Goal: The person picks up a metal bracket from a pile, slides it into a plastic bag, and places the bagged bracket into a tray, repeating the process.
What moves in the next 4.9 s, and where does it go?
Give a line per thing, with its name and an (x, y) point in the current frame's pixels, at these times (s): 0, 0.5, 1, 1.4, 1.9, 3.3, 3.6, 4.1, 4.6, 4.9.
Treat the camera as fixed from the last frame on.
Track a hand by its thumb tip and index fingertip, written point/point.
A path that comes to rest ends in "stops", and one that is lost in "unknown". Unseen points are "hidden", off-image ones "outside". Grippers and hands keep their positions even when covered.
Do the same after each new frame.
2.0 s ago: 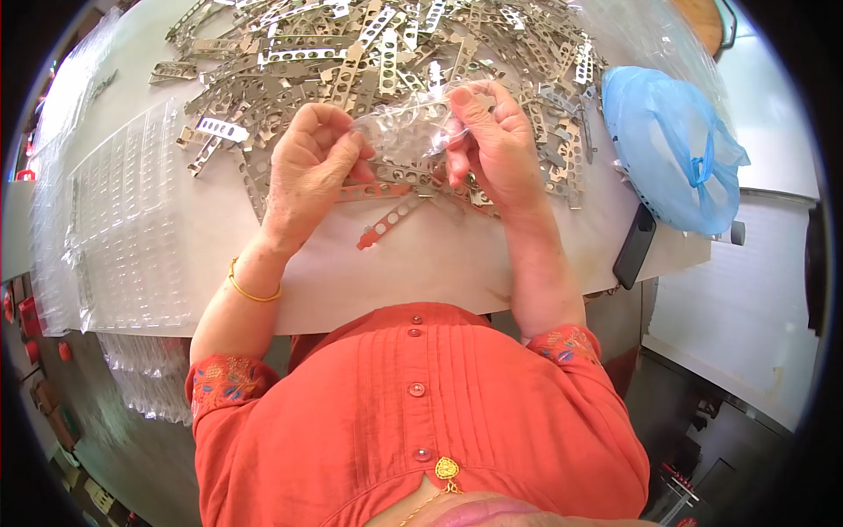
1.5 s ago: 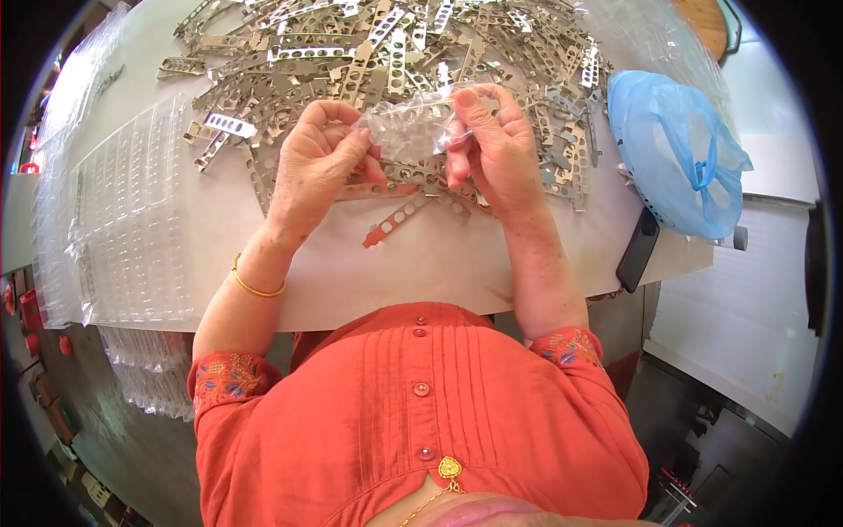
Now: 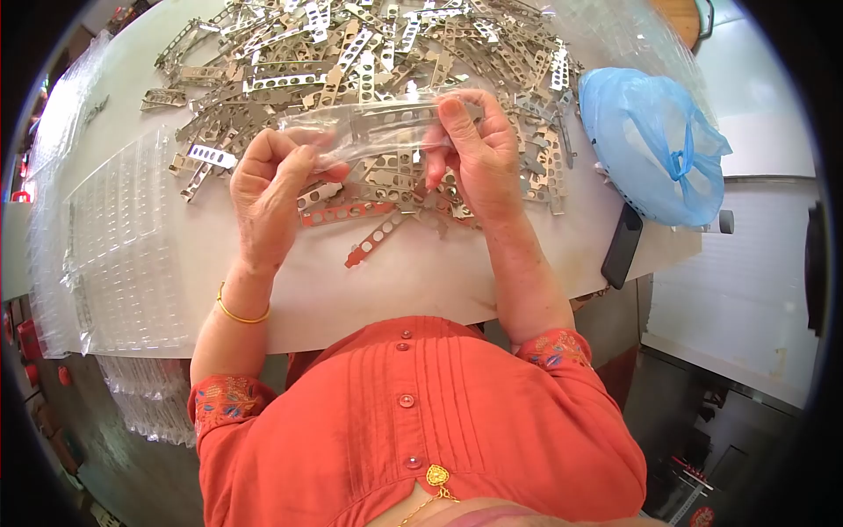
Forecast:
clear plastic bag: (375, 132) (359, 137) (358, 165) (352, 200) (276, 160) (61, 223) (67, 217) (69, 273) (73, 261) (78, 246)
perforated metal bracket: (402, 113) (378, 125) (359, 153) (355, 183) (260, 165) (58, 218) (66, 210) (66, 276) (69, 256) (74, 227)
left hand: (304, 149)/(303, 164) (298, 155)/(287, 162) (344, 158)/(335, 127) (341, 199)/(335, 188) (231, 208)/(227, 189) (59, 238)/(59, 236) (68, 234)/(69, 232) (74, 236)/(75, 234) (71, 194)/(69, 184) (297, 263)/(291, 255)
right hand: (452, 105)/(440, 105) (430, 118)/(432, 111) (407, 149)/(413, 134) (381, 173)/(386, 154) (357, 211)/(348, 175) unknown

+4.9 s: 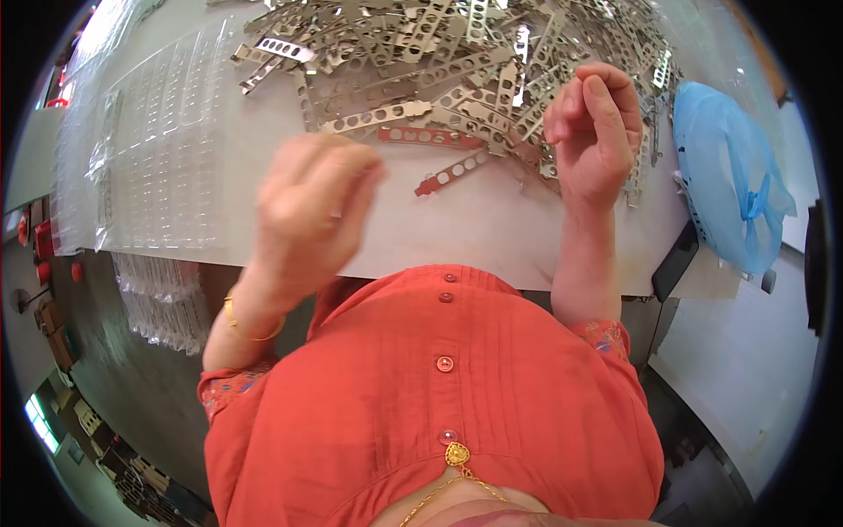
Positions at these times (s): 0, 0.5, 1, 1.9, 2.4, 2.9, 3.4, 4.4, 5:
perforated metal bracket: (452, 173) (452, 173) (464, 165) (529, 92) (506, 82) (503, 87) (500, 86) (496, 78) (447, 121)
left hand: (373, 175)/(370, 163) (451, 181)/(443, 156) (444, 193)/(445, 171) (468, 86)/(483, 70) (421, 58)/(442, 57) (418, 61)/(444, 61) (414, 63)/(442, 59) (420, 59)/(438, 70) (427, 71)/(421, 53)
right hand: (597, 85)/(585, 73) (626, 86)/(614, 72) (512, 146)/(524, 130) (623, 100)/(612, 100) (592, 84)/(581, 85) (586, 87)/(574, 85) (587, 97)/(566, 83) (580, 74)/(565, 76) (476, 194)/(481, 175)

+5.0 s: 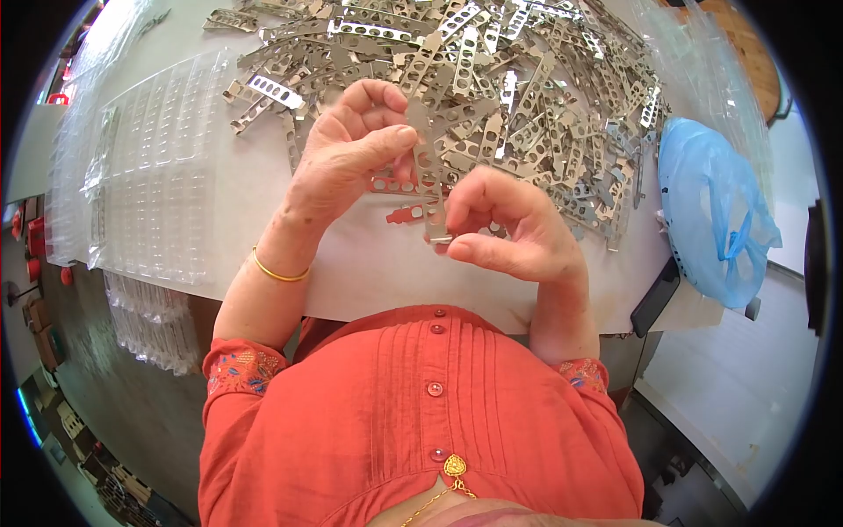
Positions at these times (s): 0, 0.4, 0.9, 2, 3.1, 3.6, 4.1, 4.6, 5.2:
perforated metal bracket: (428, 178) (453, 181) (586, 131) (488, 174) (527, 125) (554, 130) (550, 133) (545, 133) (548, 145)
perforated metal bracket: hidden hidden (463, 180) (462, 180) (465, 151) (454, 130) (453, 127) (456, 131) (446, 133)
left hand: (409, 133)/(405, 110) (440, 182)/(442, 153) (422, 151)/(425, 144) (416, 140)/(419, 132) (402, 132)/(416, 121) (396, 117)/(404, 88) (385, 109)/(407, 87) (376, 108)/(397, 113) (375, 100)/(407, 94)
right hand: (451, 257)/(457, 238) (443, 212)/(452, 189) (555, 132)/(554, 134) (496, 193)/(508, 186) (518, 141)/(517, 143) (516, 162)/(528, 136) (513, 166)/(526, 137) (530, 150)/(524, 153) (516, 170)/(520, 159)

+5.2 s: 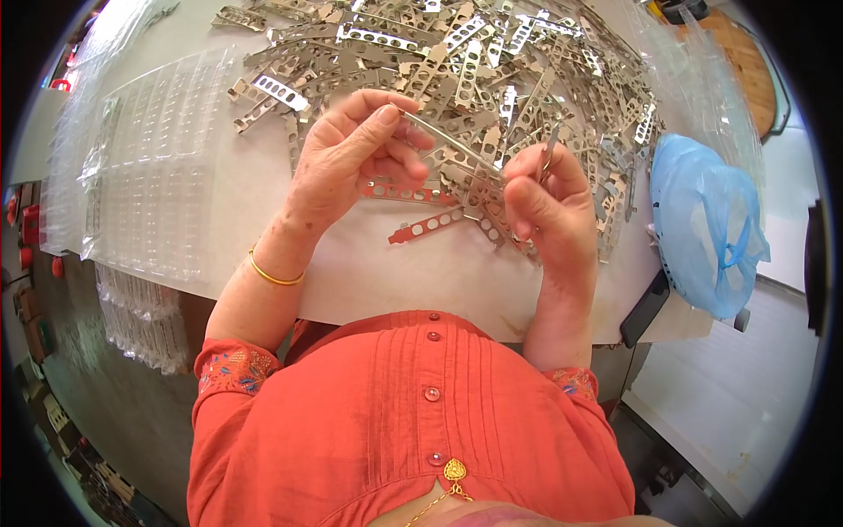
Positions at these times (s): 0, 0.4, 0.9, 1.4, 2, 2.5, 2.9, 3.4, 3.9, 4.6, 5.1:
perforated metal bracket: (547, 158) (484, 208) (492, 181) (476, 189) (469, 201) (467, 202) (469, 196) (453, 189) (480, 187) (460, 201) (460, 201)
perforated metal bracket: (450, 142) (428, 148) (425, 160) (436, 182) (444, 197) (447, 198) (448, 198) (448, 189) (442, 184) (439, 195) (440, 195)
left hand: (383, 107)/(413, 103) (411, 132)/(429, 115) (411, 133)/(420, 115) (426, 150)/(430, 154) (431, 157)/(437, 165) (432, 161)/(437, 168) (434, 165)/(441, 172) (435, 161)/(442, 163) (432, 160)/(431, 152) stops
right hand: (516, 181)/(519, 171) (447, 225)/(462, 202) (502, 171)/(479, 167) (491, 168)/(482, 167) (477, 171)/(469, 178) (475, 173)/(469, 182) (477, 168)/(467, 168) (469, 175)/(466, 176) (487, 171)/(487, 178) (462, 185)/(464, 188) (462, 185)/(464, 188)

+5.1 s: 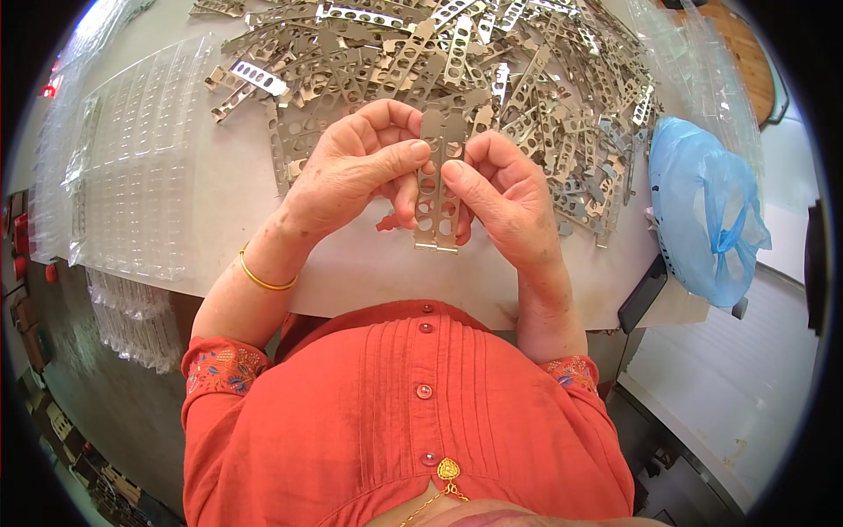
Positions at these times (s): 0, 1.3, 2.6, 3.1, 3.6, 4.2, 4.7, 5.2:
perforated metal bracket: (450, 184) (500, 167) (444, 181) (436, 195) (437, 196) (438, 208) (429, 205) (447, 159)
perforated metal bracket: (428, 179) (428, 202) (427, 189) (428, 198) (429, 199) (431, 210) (422, 207) (442, 161)
left hand: (422, 144)/(424, 132) (439, 179)/(449, 219) (428, 155)/(421, 168) (427, 175)/(421, 182) (432, 170)/(423, 184) (436, 183)/(424, 196) (437, 189)/(425, 198) (449, 181)/(451, 188)
right hand: (452, 168)/(454, 170) (484, 157)/(498, 153) (451, 162)/(457, 170) (447, 182)/(459, 182) (452, 170)/(450, 114) (459, 169)/(444, 131) (465, 175)/(462, 163) (465, 162)/(468, 149)

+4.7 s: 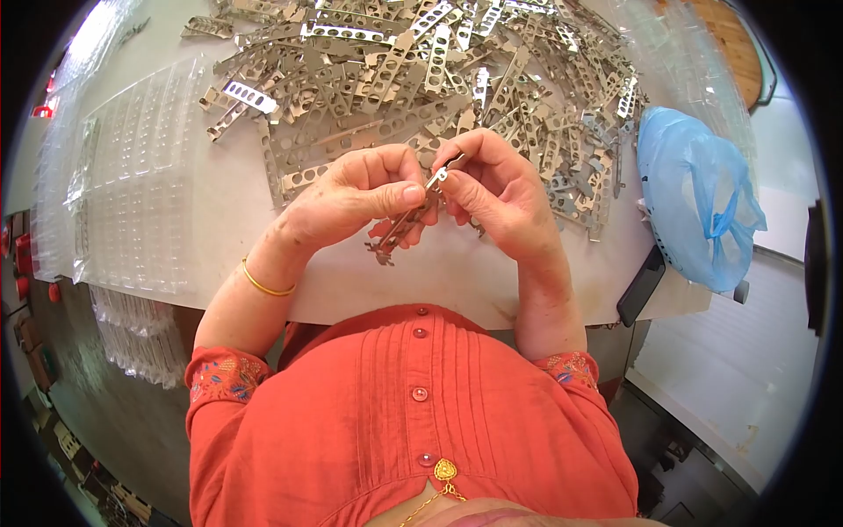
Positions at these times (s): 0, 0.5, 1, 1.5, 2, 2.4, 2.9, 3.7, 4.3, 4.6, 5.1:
perforated metal bracket: (414, 208) (430, 164) (423, 170) (429, 171) (430, 174) (432, 173) (423, 156) (390, 125) (374, 113) (353, 105) (335, 95)
perforated metal bracket: (407, 211) (425, 166) (419, 172) (427, 174) (428, 176) (430, 175) (421, 159) (389, 128) (373, 117) (353, 109) (335, 99)
clear plastic bag: hidden hidden hidden hidden hidden hidden hidden (508, 96) (487, 104) (475, 106) (467, 101)
left hand: (419, 192)/(411, 202) (433, 185)/(436, 192) (429, 176)/(430, 191) (435, 180)/(429, 199) (435, 183)/(430, 201) (437, 184)/(433, 200) (424, 168)/(425, 189) (390, 135)/(406, 156) (383, 131)/(397, 144) (366, 121)/(382, 133) (348, 112)/(370, 123)
right hand: (446, 178)/(443, 166) (446, 165)/(448, 152) (474, 166)/(481, 141) (765, 231)/(763, 226) (726, 191)/(727, 204) (729, 205)/(723, 213) (793, 293)/(792, 283) (547, 122)/(533, 120) (571, 107)/(549, 106) (558, 99)/(529, 95) (569, 125)/(527, 107)

